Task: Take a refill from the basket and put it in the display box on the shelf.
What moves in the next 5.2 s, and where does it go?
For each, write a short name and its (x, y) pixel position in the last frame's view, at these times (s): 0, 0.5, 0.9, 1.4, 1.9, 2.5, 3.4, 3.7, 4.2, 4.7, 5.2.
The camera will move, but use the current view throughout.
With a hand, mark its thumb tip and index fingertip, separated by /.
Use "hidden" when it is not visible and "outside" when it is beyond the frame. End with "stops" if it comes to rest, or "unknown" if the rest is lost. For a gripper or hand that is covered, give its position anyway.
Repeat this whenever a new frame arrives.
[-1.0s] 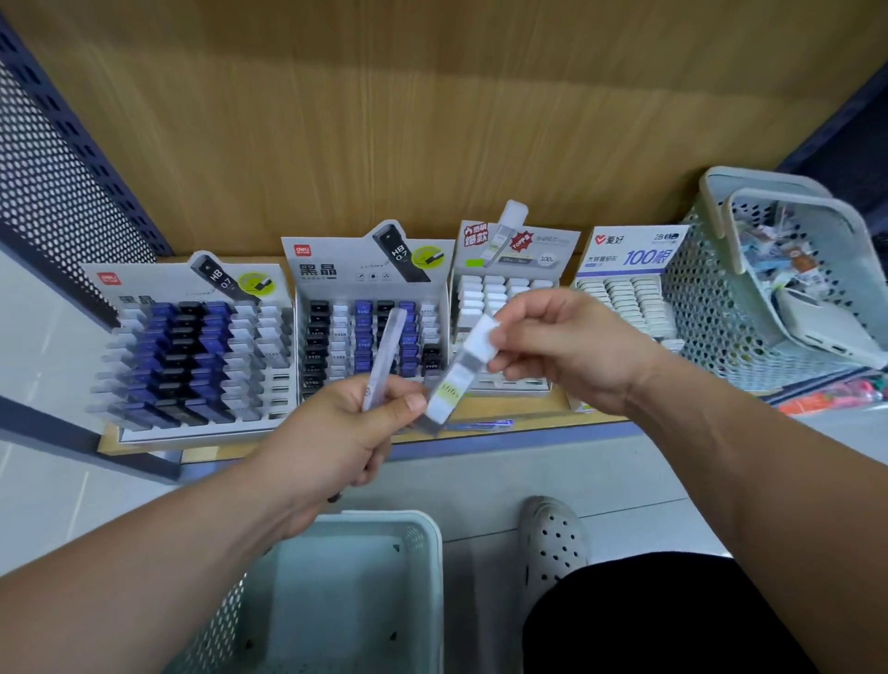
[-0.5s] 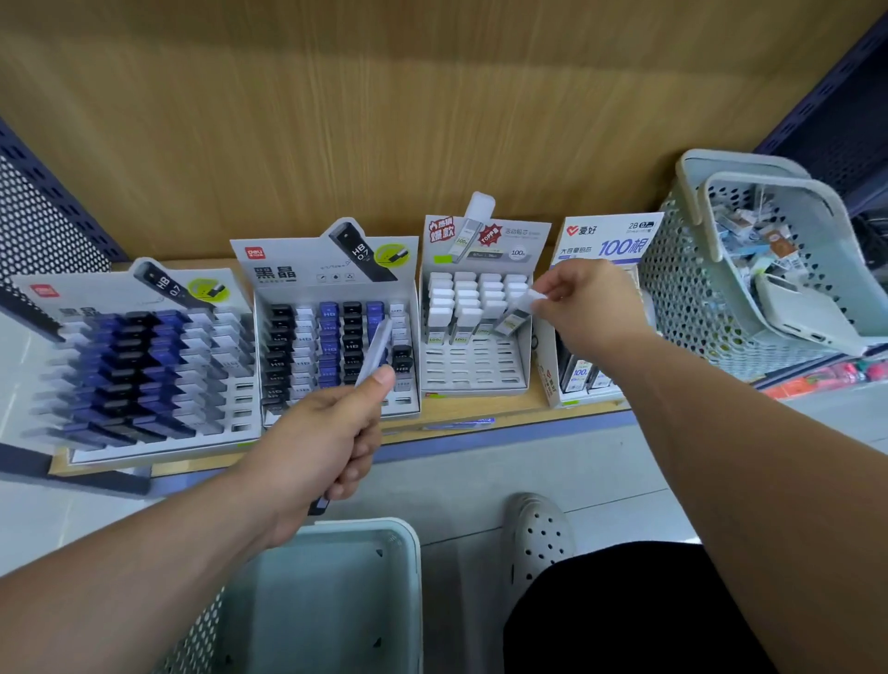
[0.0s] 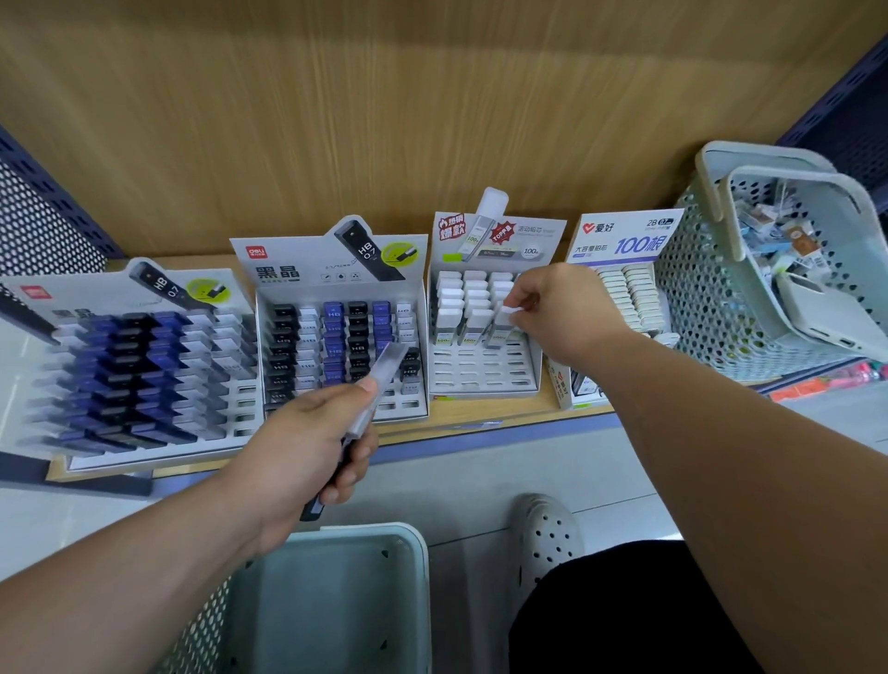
translucent grey lead refill case: (376, 388) (382, 404) (413, 394) (353, 438) (202, 458) (222, 368) (225, 379) hidden hidden hidden hidden
black lead refill case: (322, 493) (313, 510) (261, 513) (187, 517) (101, 522) (27, 495) (42, 468) (104, 446) (311, 374) (437, 378) (411, 388)
left hand: (376, 379)/(361, 434) (380, 419)/(370, 441) (380, 409)/(380, 423) (336, 399)/(330, 434) (164, 419)/(189, 434) (38, 463)/(57, 408) (22, 430)/(75, 409) (93, 423)/(148, 420) (288, 345)/(279, 335) (249, 365)/(227, 322) (237, 379)/(227, 323)
right hand: (520, 314)/(509, 306) (524, 311)/(506, 309) (535, 310)/(516, 312) (357, 398)/(346, 367) (202, 415)/(191, 405) (232, 348)/(230, 343) (232, 359)/(229, 362) (105, 349)/(110, 366) (323, 408)/(281, 332) (437, 351)/(438, 354) (417, 376)/(411, 371)

